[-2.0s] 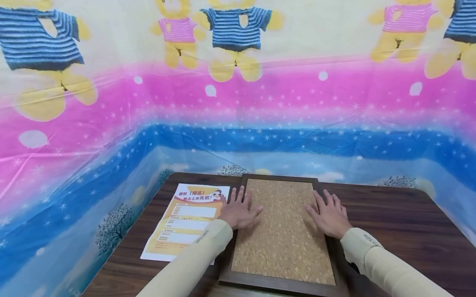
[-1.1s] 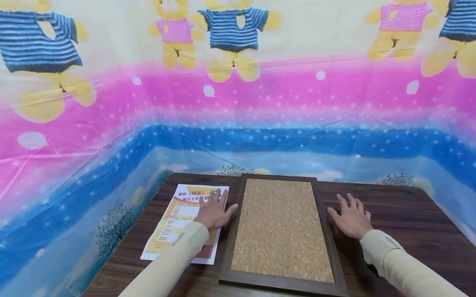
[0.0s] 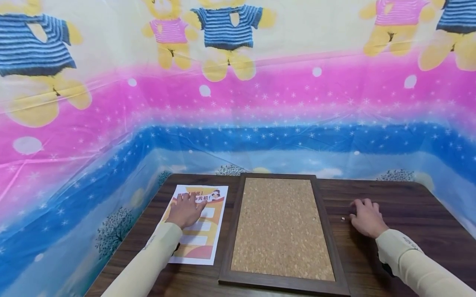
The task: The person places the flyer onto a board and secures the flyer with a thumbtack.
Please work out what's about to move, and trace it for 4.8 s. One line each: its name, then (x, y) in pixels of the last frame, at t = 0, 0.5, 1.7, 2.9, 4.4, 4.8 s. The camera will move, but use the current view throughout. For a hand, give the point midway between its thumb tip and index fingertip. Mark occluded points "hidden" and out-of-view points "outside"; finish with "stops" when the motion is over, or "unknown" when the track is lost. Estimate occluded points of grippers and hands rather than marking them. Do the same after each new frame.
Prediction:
orange and white printed flyer: (186, 222) (186, 222) (186, 222) (187, 223) (188, 216) (186, 211)
left hand: (197, 195) (180, 203) (175, 218) (173, 217) (159, 206) (157, 202)
right hand: (341, 207) (337, 210) (333, 214) (333, 215) (334, 214) (336, 208)

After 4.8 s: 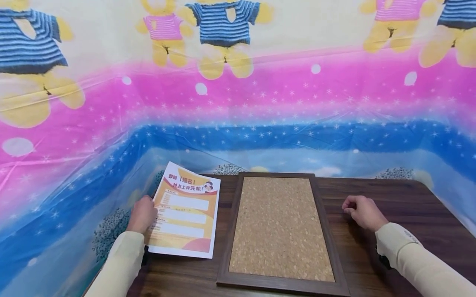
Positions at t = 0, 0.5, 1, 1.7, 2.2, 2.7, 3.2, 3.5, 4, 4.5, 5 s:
orange and white printed flyer: (183, 212) (186, 206) (197, 204) (213, 205) (220, 208) (228, 211) (238, 215) (243, 217) (252, 218) (261, 219) (271, 219)
small metal thumbtack: (343, 209) (344, 201) (345, 195) (347, 192) (346, 192) (343, 191) (342, 191) (340, 191) (339, 189) (334, 186) (330, 185)
left hand: (153, 203) (155, 197) (165, 193) (180, 194) (188, 196) (197, 200) (205, 204) (209, 206) (218, 206) (226, 209) (236, 209)
right hand: (336, 207) (336, 198) (337, 193) (339, 191) (338, 190) (336, 190) (335, 190) (333, 190) (332, 188) (328, 185) (323, 184)

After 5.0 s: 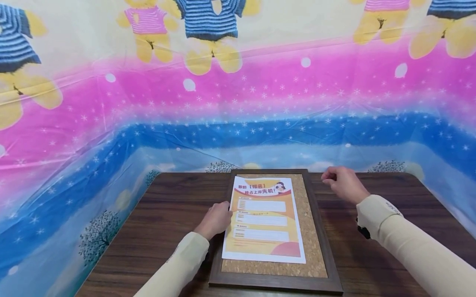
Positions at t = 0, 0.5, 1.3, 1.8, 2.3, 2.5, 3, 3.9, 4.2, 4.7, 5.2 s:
small metal thumbtack: (322, 181) (318, 180) (306, 179) (296, 178) (289, 179) (287, 179) (283, 179) (275, 180) (271, 181) stops
right hand: (315, 180) (311, 179) (299, 178) (288, 177) (282, 178) (280, 179) (276, 179) (269, 180) (266, 180) stops

